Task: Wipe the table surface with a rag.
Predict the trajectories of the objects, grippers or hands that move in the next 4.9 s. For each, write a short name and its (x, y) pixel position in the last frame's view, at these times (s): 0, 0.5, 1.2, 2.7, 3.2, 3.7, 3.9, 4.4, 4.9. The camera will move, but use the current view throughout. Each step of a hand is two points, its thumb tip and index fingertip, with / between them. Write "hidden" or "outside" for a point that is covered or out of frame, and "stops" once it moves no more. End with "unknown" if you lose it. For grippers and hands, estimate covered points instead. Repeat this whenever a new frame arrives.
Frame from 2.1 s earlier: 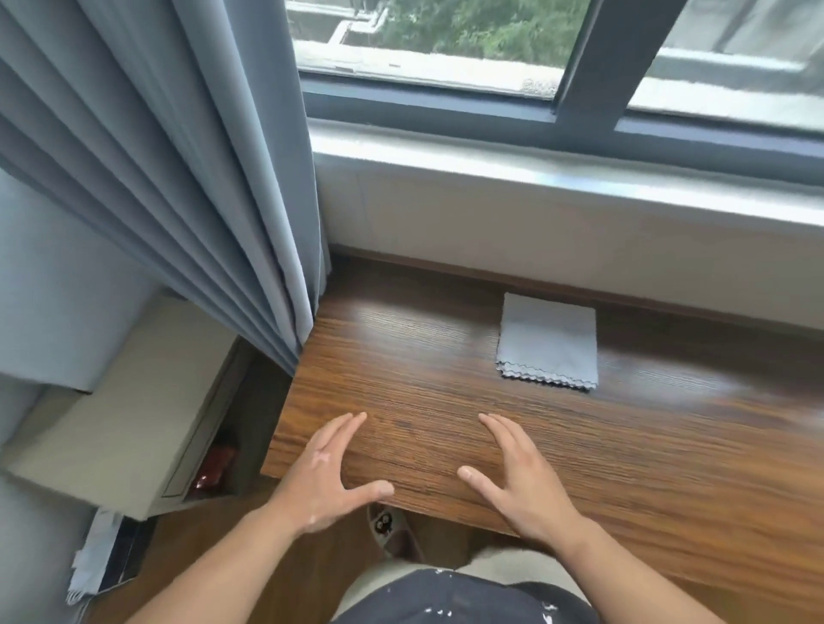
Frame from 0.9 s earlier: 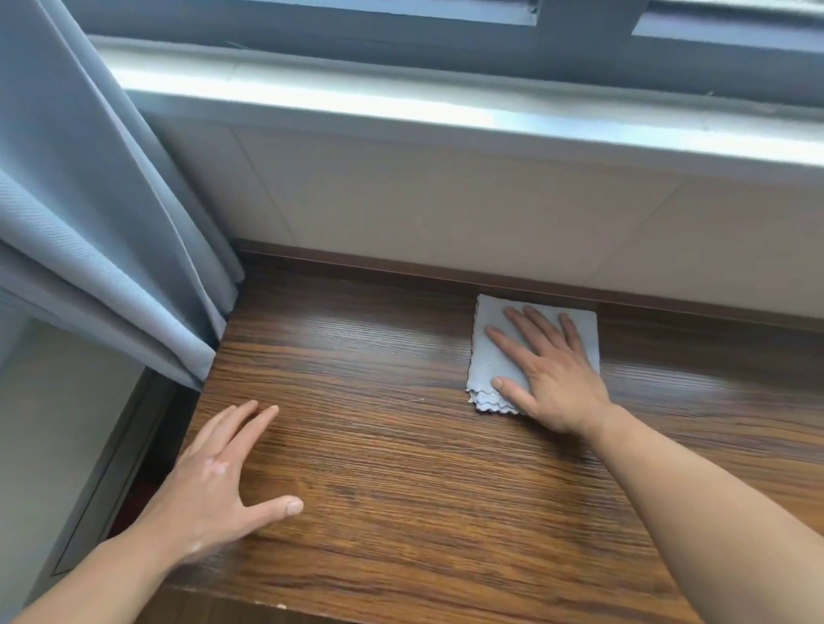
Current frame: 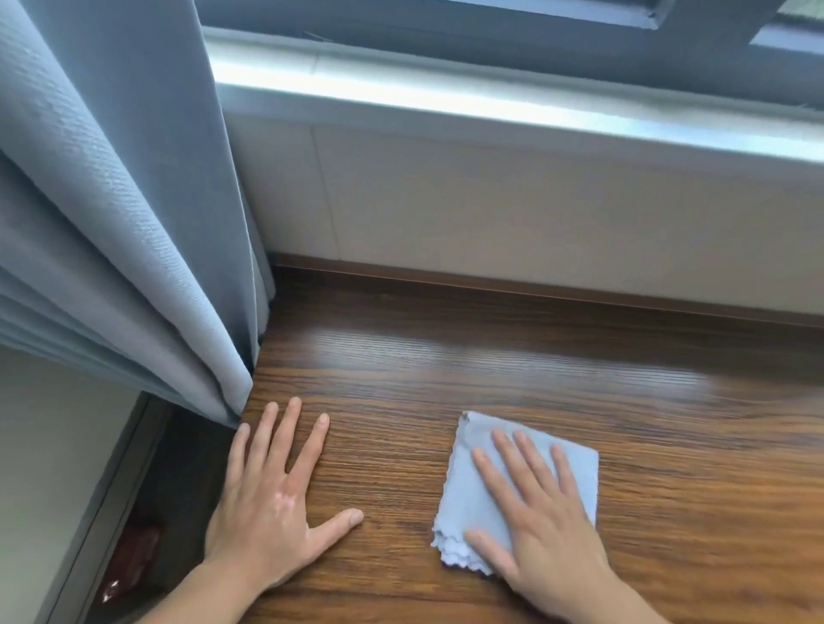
folded light blue rag: (518, 497) (466, 512) (449, 383) (306, 342) (482, 439) (577, 477) (578, 473) (400, 477) (231, 544)
left hand: (359, 512)/(322, 425) (351, 498)/(320, 424) (345, 486)/(322, 418) (337, 514)/(317, 440) (342, 504)/(324, 438) (368, 356)/(389, 312) (360, 353)/(384, 313) stops
right hand: (469, 532)/(476, 456) (420, 547)/(424, 464) (408, 402)/(417, 344) (260, 365)/(264, 312) (439, 453)/(454, 392) (518, 486)/(535, 428) (525, 449)/(566, 424) (367, 490)/(391, 431) (184, 565)/(211, 498)

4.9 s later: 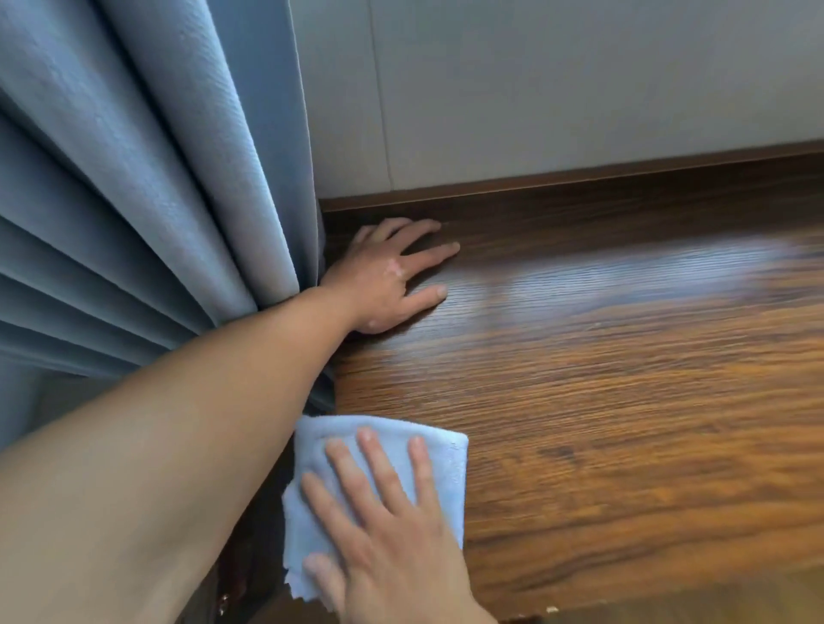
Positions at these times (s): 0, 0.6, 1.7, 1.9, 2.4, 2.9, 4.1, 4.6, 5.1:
folded light blue rag: (376, 512) (481, 529) (731, 336) (816, 268) (600, 265) outside (625, 474) outside (638, 524)
left hand: (444, 285)/(455, 243) (445, 290)/(446, 249) (543, 316)/(491, 271) (546, 313)/(489, 271) (515, 310)/(485, 272) (513, 311)/(480, 273) (518, 311)/(486, 269) (520, 310)/(487, 267) (675, 293)/(637, 230)
right hand: (323, 549)/(326, 477) (421, 547)/(449, 466) (688, 354)/(687, 293) (757, 256)/(782, 228) (572, 286)/(551, 232) outside (554, 488)/(597, 418) outside (598, 526)/(604, 460)

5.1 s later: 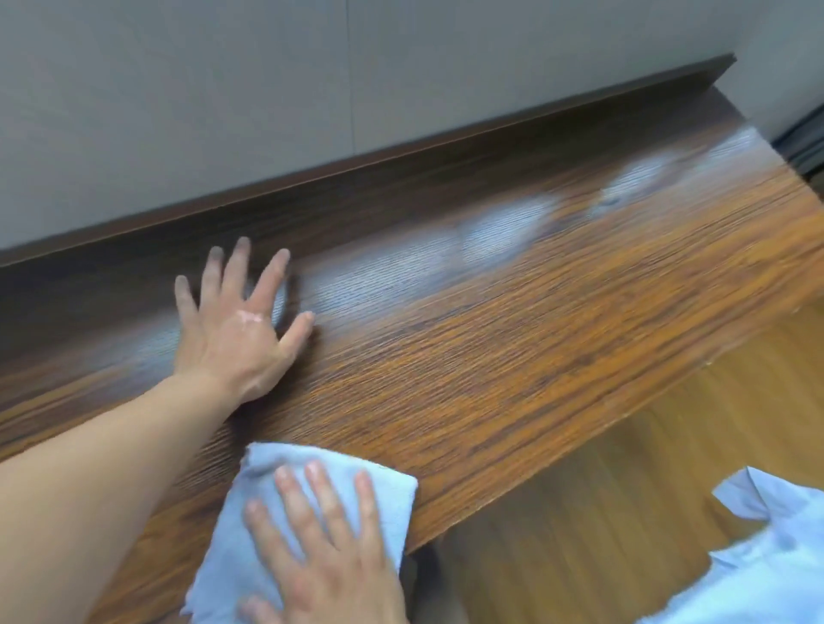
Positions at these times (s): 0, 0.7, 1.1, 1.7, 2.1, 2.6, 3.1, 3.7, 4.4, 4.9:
folded light blue rag: (306, 547) (453, 377) (520, 247) (347, 287) (539, 188) (454, 372) (614, 165) (558, 324) (487, 401) (717, 270)
left hand: (309, 310)/(279, 250) (331, 292)/(293, 252) (319, 280)/(277, 250) (321, 275)/(256, 251) (327, 279)/(281, 251) (407, 249)/(381, 210) (482, 223)/(460, 194) (474, 236)/(454, 205) (475, 234)/(454, 200) (478, 229)/(458, 192)
right hand: (260, 568)/(273, 493) (404, 395)/(422, 338) (489, 251)/(505, 214) (318, 319)/(290, 274) (512, 196)/(513, 162) (426, 384)/(413, 343) (589, 152)/(606, 134) (527, 337)/(519, 291) (458, 392)/(453, 355) (690, 243)/(716, 239)

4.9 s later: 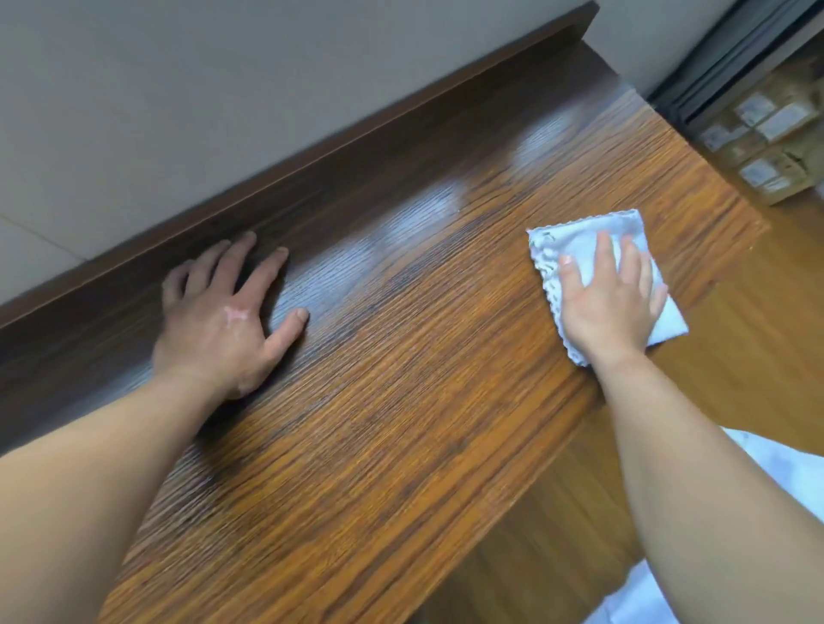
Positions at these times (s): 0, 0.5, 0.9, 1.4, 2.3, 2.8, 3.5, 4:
folded light blue rag: (603, 283) (355, 586) (664, 277) (431, 450) (457, 216) (407, 259) (601, 105) (513, 240)
left hand: (301, 307)/(277, 254) (304, 306)/(279, 252) (347, 281)/(314, 228) (353, 276)/(312, 229) (352, 281)/(303, 230) (350, 294)/(296, 236) (371, 259)/(311, 219) (431, 194)/(406, 163)
right hand: (567, 260)/(600, 240) (320, 594)/(322, 521) (642, 253)/(664, 229) (417, 457)/(395, 417) (434, 244)/(428, 191) (374, 299)/(346, 245) (569, 86)/(580, 66) (497, 266)/(468, 215)

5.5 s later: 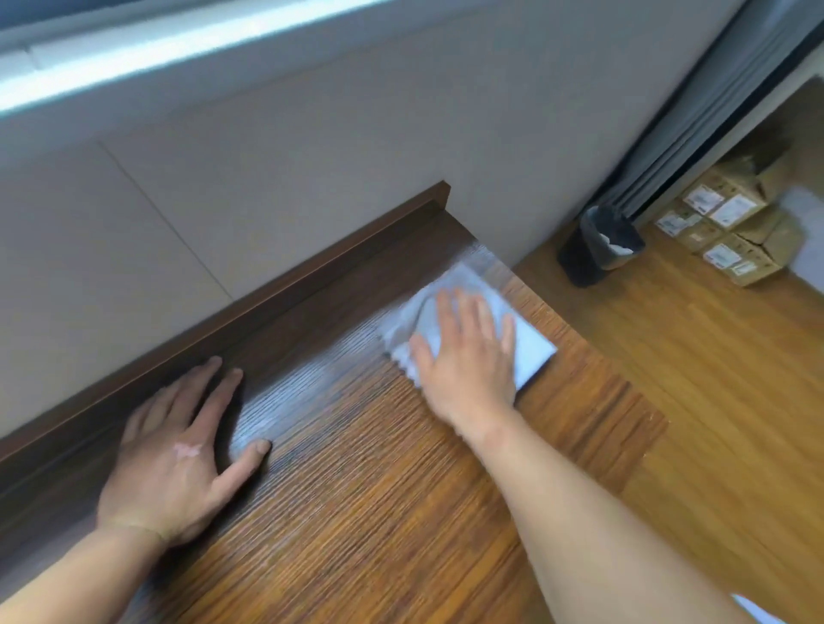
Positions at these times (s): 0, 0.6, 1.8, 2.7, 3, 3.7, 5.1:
folded light blue rag: (467, 342) (530, 345) (576, 478) (307, 555) outside (104, 556) (124, 518)
left hand: (264, 438)/(237, 380) (266, 439)/(238, 376) (286, 434)/(264, 381) (64, 581)/(42, 508) (24, 619)/outside outside outside
right hand: (423, 336)/(449, 292) (490, 331)/(512, 299) (541, 469)/(566, 417) (243, 602)/(261, 510) outside (20, 614)/(30, 522) (31, 529)/(105, 455)

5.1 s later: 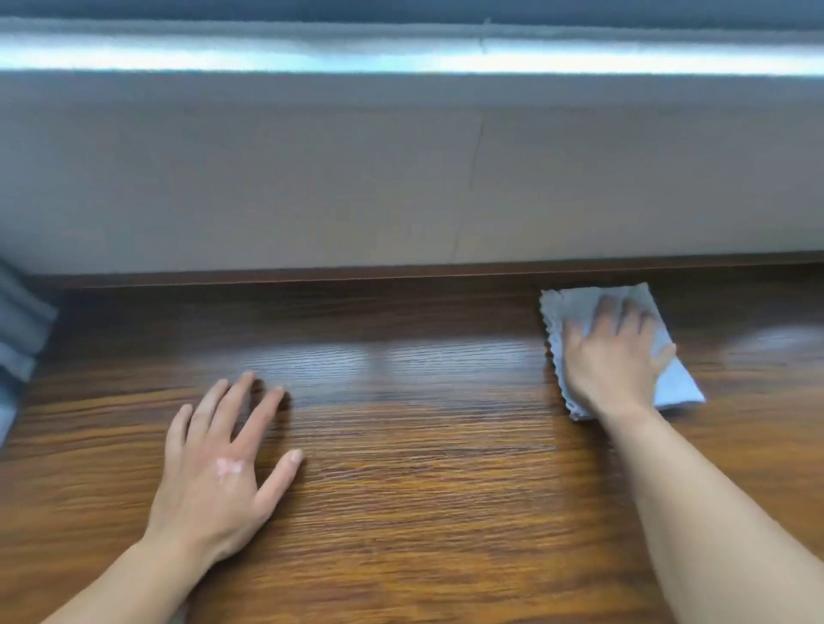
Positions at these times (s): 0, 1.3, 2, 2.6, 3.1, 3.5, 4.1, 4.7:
folded light blue rag: (617, 349) (362, 367) (87, 380) outside (268, 416) (532, 431) (286, 548) outside
left hand: (296, 450)/(280, 404) (389, 386)/(397, 319) (110, 386)/(114, 320) outside/(29, 616) (321, 406)/(292, 343) (585, 458)/(574, 387) (328, 574)/(325, 485) outside/(284, 570)
right hand: (573, 320)/(604, 305) (364, 401)/(405, 353) (90, 410)/(125, 335) outside/(68, 614) (309, 444)/(315, 359) (571, 492)/(591, 412) outside/(348, 522) outside/(323, 573)

